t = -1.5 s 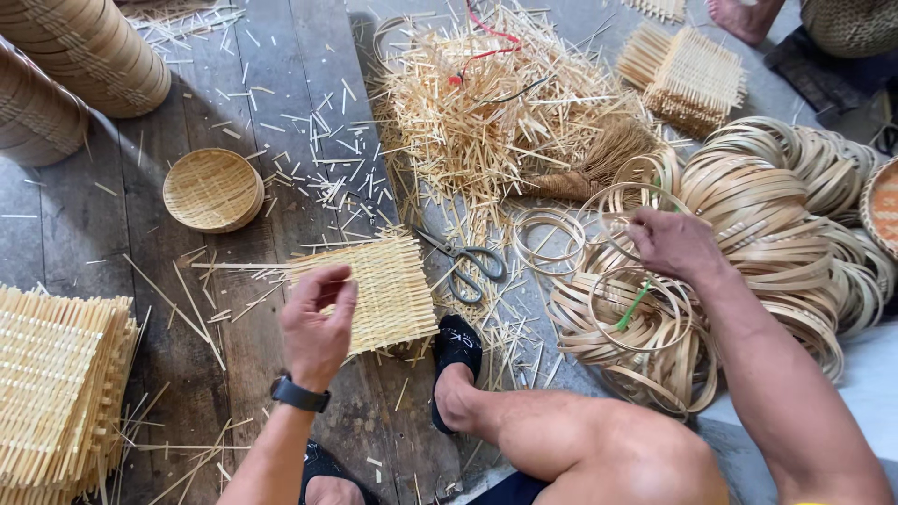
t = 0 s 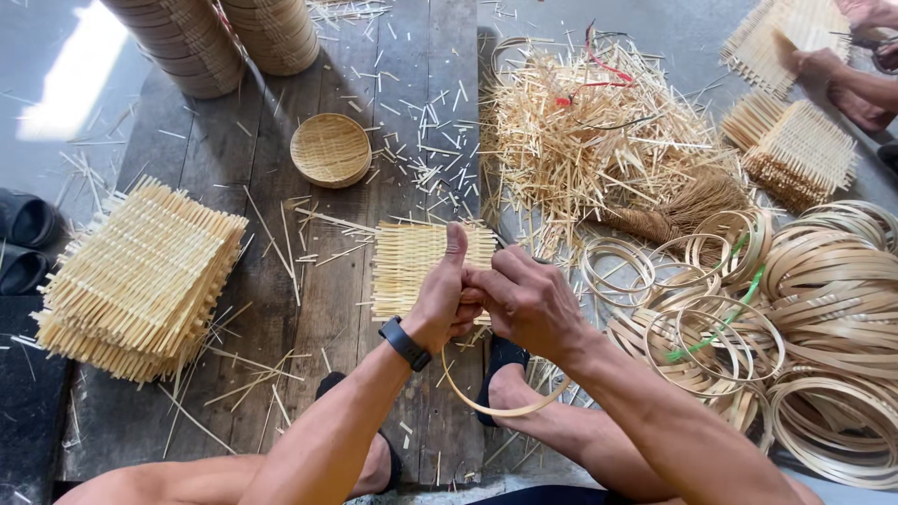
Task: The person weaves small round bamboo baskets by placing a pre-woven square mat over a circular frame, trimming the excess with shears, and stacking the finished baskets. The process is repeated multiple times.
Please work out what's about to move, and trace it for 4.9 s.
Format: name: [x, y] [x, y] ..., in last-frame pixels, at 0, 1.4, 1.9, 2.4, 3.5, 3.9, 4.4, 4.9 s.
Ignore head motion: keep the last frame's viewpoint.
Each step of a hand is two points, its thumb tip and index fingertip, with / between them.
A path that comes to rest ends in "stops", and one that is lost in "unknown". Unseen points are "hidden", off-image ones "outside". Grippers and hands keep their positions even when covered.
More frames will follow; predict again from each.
woven bamboo mat: [428, 271] [428, 271] [428, 271] [428, 271] [428, 271] [428, 271] [441, 249] [431, 255]
bamboo hoop: [508, 351] [458, 286] [445, 291] [440, 285] [441, 288] [441, 285] [438, 282] [431, 273]
left hand: [447, 227]/[462, 291] [402, 237]/[401, 261] [393, 236]/[394, 256] [400, 281]/[396, 266] [401, 286]/[396, 278] [400, 280]/[394, 273] [432, 243]/[433, 240] [427, 239]/[426, 242]
right hand: [484, 287]/[470, 271] [518, 236]/[490, 261] [493, 250]/[475, 272] [477, 279]/[482, 272] [480, 280]/[483, 274] [481, 276]/[484, 272] [421, 313]/[413, 263] [433, 252]/[435, 234]

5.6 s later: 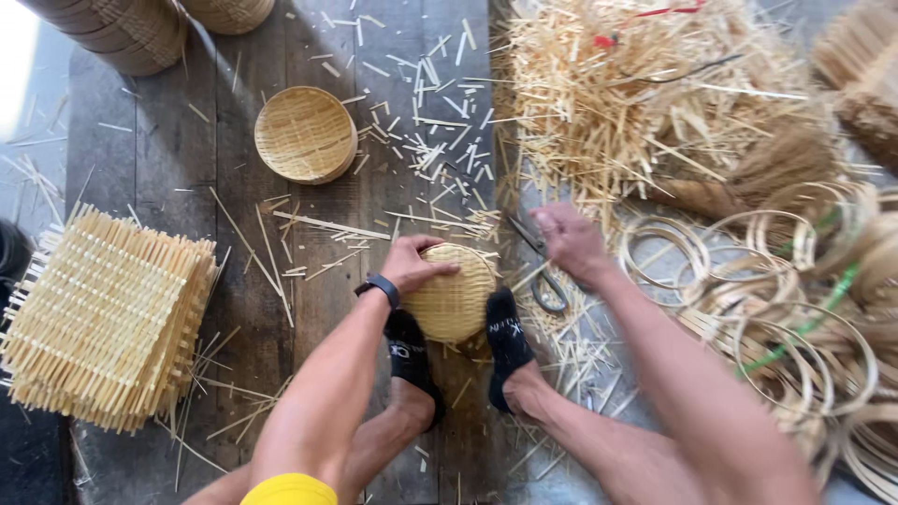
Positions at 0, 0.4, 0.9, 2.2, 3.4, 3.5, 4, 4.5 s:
woven bamboo mat: [452, 292] [452, 301] [446, 295] [466, 305] stops
metal shears: [544, 269] [544, 269] [548, 275] [537, 305] [529, 294] stops
left hand: [458, 260]/[448, 237] [433, 353]/[443, 342] [473, 309]/[421, 264] [493, 318]/[445, 268] [472, 334]/[484, 278] [467, 331]/[483, 273] [453, 348]/[492, 292] [469, 343]/[475, 272]
right hand: [542, 213]/[532, 213] [596, 316]/[597, 311] [558, 316]/[581, 284] [555, 312]/[564, 307] [538, 310]/[559, 292] [546, 301]/[558, 292] [552, 294]/[560, 292] [558, 298]/[566, 299]

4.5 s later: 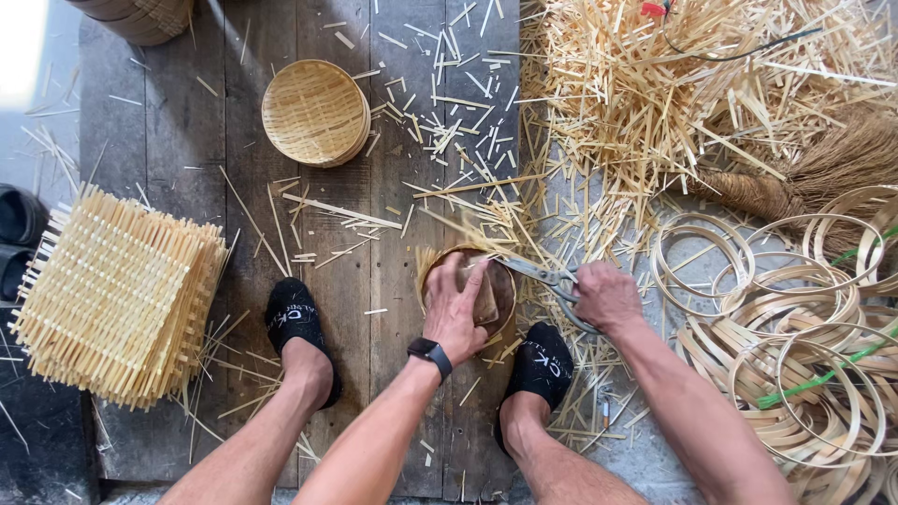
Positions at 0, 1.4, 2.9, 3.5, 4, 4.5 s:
woven bamboo mat: [467, 292] [462, 290] [480, 308] [480, 305] [476, 309] [477, 292]
metal shears: [553, 282] [555, 285] [603, 260] stops
round wooden mold with block handle: [469, 290] [460, 290] [478, 313] [479, 308] [476, 309] [477, 291]
left hand: [474, 329]/[483, 257] [481, 317]/[467, 259] [478, 261]/[471, 256] [438, 271]/[434, 273] [439, 301]/[429, 295] [454, 317]/[459, 316]
right hand: [578, 284]/[587, 285] [570, 293]/[583, 283] [514, 299]/[516, 288] [517, 315]/[520, 314] [517, 314]/[520, 315] [511, 313]/[513, 321]

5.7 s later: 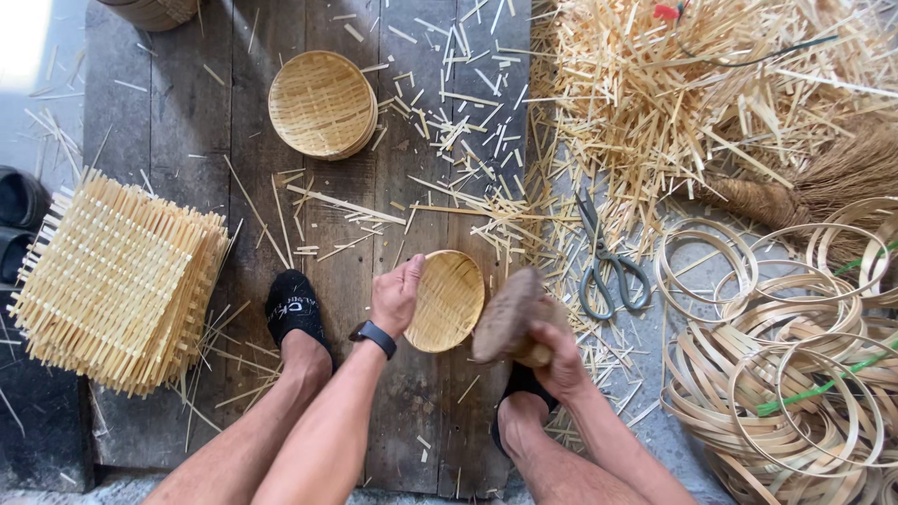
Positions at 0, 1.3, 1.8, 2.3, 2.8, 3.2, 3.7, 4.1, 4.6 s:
woven bamboo mat: [443, 300] [325, 100] [325, 109] [325, 109] [325, 109] [317, 105] [306, 103] [309, 89] [309, 89]
bamboo hoop: [443, 300] [325, 100] [325, 109] [325, 109] [325, 109] [317, 105] [306, 103] [309, 89] [309, 89]
round wooden mold with block handle: [509, 320] [526, 336] [496, 320] [456, 300] [443, 293] stops
left hand: [418, 258]/[421, 272] [331, 153]/[335, 143] [441, 260]/[436, 271] [393, 260]/[378, 238] [259, 117]/[229, 97] [250, 85]/[245, 72] [246, 78]/[245, 69] [192, 149]/[133, 93] [125, 316]/[109, 301]
right hand: [534, 330]/[529, 295] [553, 344]/[551, 312] [533, 321]/[507, 304] [507, 310]/[509, 297] [436, 194]/[433, 181] [335, 78]/[338, 67] [330, 80]/[332, 66] [457, 211]/[466, 202] [614, 357]/[607, 348]

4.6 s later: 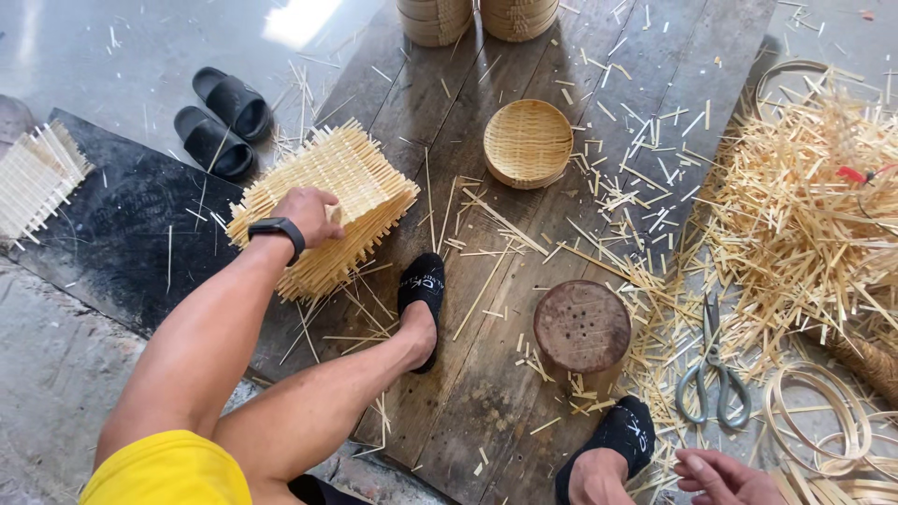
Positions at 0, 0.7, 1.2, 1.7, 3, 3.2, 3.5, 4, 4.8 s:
woven bamboo mat: [326, 196] [589, 331] [569, 319] [566, 312] [613, 317] stops
bamboo hoop: hidden hidden hidden [826, 411] [706, 473] [695, 459] [693, 325] [657, 356] [595, 312]
left hand: [342, 225]/[334, 209] [556, 387]/[582, 365] [532, 299]/[526, 288] [540, 289]/[517, 262] [689, 286]/[673, 365] [680, 281]/[669, 353] [613, 230]/[627, 250] [636, 266]/[609, 287] [556, 284]/[555, 275]
right hand: [694, 458]/[685, 448] [631, 357]/[634, 346] [623, 339]/[627, 331] [801, 433]/[806, 413] [694, 378]/[700, 355] [677, 358]/[687, 346] [851, 346]/[776, 330] [766, 328]/[752, 381] [646, 328]/[652, 323]

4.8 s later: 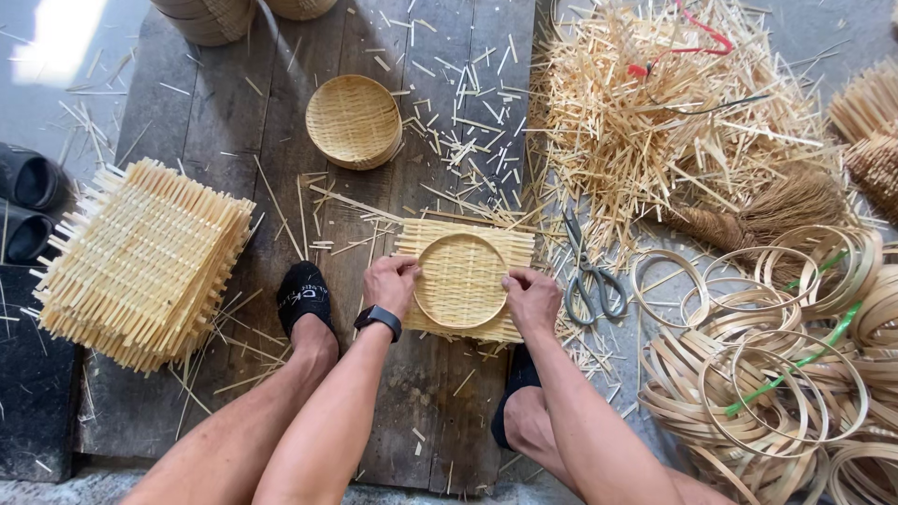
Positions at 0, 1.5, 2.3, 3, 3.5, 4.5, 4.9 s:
metal shears: [588, 275] [588, 275] [588, 275] [588, 275] [588, 275] [584, 306] [536, 327]
woven bamboo mat: [463, 279] [463, 279] [453, 252] [445, 252] [460, 275] [488, 265] [475, 278]
left hand: [417, 269]/[414, 260] [411, 273]/[408, 267] [441, 231]/[441, 226] [437, 226]/[437, 228] [458, 249]/[445, 234] [484, 307]/[464, 250] [475, 317]/[468, 259]
right hand: [507, 278]/[512, 271] [502, 273]/[507, 262] [435, 320]/[429, 260] [453, 231]/[450, 229] [561, 209]/[561, 225] [574, 330]/[582, 317] [514, 321]/[522, 341]

